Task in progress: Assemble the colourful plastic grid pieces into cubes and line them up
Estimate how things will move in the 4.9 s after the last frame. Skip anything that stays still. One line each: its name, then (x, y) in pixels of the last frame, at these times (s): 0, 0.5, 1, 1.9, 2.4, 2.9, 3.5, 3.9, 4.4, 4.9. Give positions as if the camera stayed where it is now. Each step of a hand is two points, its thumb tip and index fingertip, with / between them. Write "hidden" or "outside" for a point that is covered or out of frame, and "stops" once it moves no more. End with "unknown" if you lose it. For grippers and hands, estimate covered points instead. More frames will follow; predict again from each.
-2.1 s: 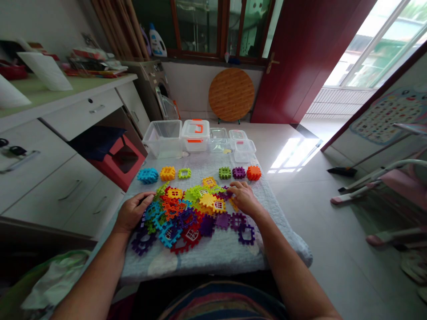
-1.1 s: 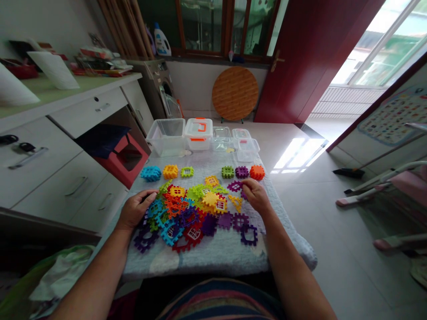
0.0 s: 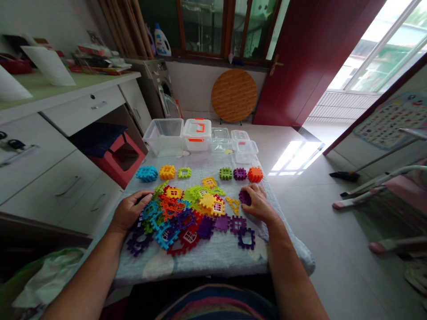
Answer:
purple open-frame grid piece: (245, 196) (245, 193) (246, 193) (243, 171) (239, 171) stops
small bunch of purple grid pieces: (245, 198) (245, 194) (246, 195) (243, 173) stops
right hand: (244, 204)/(241, 192) (240, 198)/(243, 189) (241, 199)/(243, 186) (244, 181)/(241, 171) (242, 179)/(238, 170) (223, 185)/(217, 180) (221, 192)/(214, 191) (223, 193)/(214, 188) (219, 204)/(214, 193) (218, 207)/(211, 200)

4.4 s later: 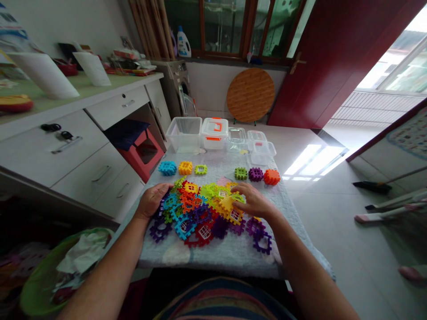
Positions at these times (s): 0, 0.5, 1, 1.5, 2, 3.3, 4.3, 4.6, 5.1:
solid yellow grid piece: (227, 204) (229, 200) (237, 190) (246, 194) hidden hidden hidden hidden hidden
right hand: (235, 203)/(230, 192) (233, 206)/(226, 197) (243, 198)/(239, 192) (244, 200)/(240, 189) (226, 198)/(224, 190) (229, 185)/(225, 183) (233, 194)/(233, 184) (232, 196)/(230, 185) (230, 198)/(227, 189)

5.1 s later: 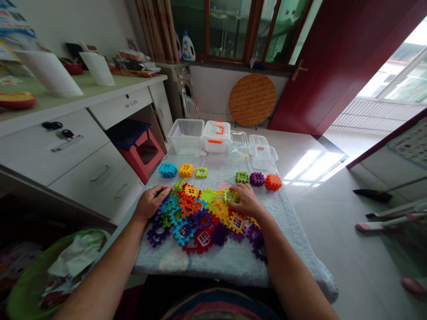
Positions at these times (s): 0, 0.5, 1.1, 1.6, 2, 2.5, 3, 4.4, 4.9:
lime green window grid piece: (230, 196) (229, 196) (228, 174) (229, 177) (226, 177) (205, 170) (199, 172) stops
right hand: (230, 203)/(228, 193) (228, 205)/(227, 194) (228, 182)/(227, 172) (230, 169)/(232, 162) (228, 186)/(227, 178) (206, 176)/(207, 167) (200, 179)/(201, 169) (226, 195)/(222, 183) (247, 205)/(245, 200)

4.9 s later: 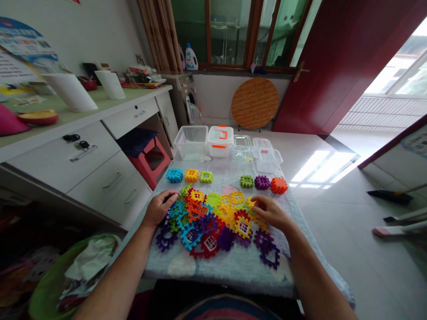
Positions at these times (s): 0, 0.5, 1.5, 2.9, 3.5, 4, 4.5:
bunch of orange triangular grid pieces: (196, 209) (196, 209) (200, 203) (231, 201) stops
bunch of blue and purple grid pieces: (205, 220) (205, 220) (205, 220) (205, 220) (205, 220) (206, 213) (214, 207)
left hand: (177, 195)/(179, 194) (179, 193)/(179, 190) (197, 202)/(199, 201) (178, 239)/(196, 216) (179, 226)/(194, 214) (183, 226)/(196, 213) (183, 238)/(193, 218)
right hand: (253, 209)/(250, 204) (259, 203)/(256, 203) (261, 202)/(259, 200) (259, 203)/(257, 202) (258, 204)/(256, 203) (206, 239)/(202, 217) (220, 213)/(219, 209)

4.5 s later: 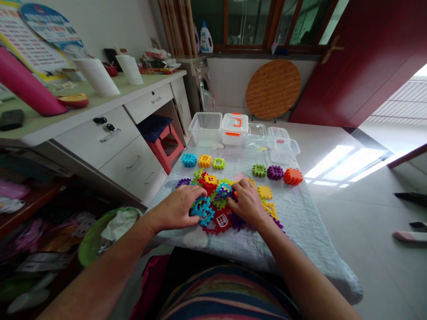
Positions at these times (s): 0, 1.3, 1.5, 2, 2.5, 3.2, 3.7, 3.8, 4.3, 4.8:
light blue open-frame grid piece: (202, 206) (180, 175) (177, 173) (178, 175) (183, 177) (183, 177) (185, 153) (186, 154) (189, 156) (191, 156)
left hand: (198, 215)/(207, 199) (185, 184)/(182, 172) (180, 180)/(178, 170) (178, 182)/(179, 172) (180, 184)/(182, 175) (180, 183)/(183, 175) (183, 161)/(187, 152) (184, 160)/(188, 152) (184, 164)/(190, 156) (187, 167)/(195, 152)
right hand: (231, 197)/(231, 193) (272, 197)/(269, 198) stops

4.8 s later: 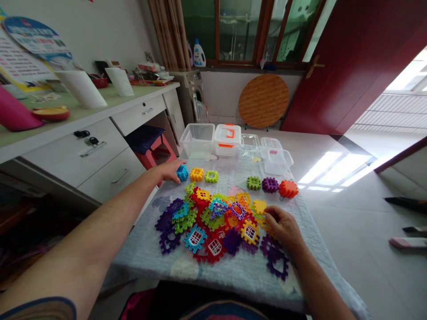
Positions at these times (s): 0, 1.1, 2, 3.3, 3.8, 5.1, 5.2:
solid dark purple grid piece: (166, 220) (166, 220) (166, 217) (203, 221) (205, 201) (214, 190) (220, 181)
left hand: (178, 182)/(187, 164) (178, 180)/(188, 158) (176, 218)/(177, 208) (207, 208)/(209, 204) (207, 188)/(213, 186) (208, 196)/(221, 187) (214, 188)/(224, 179)

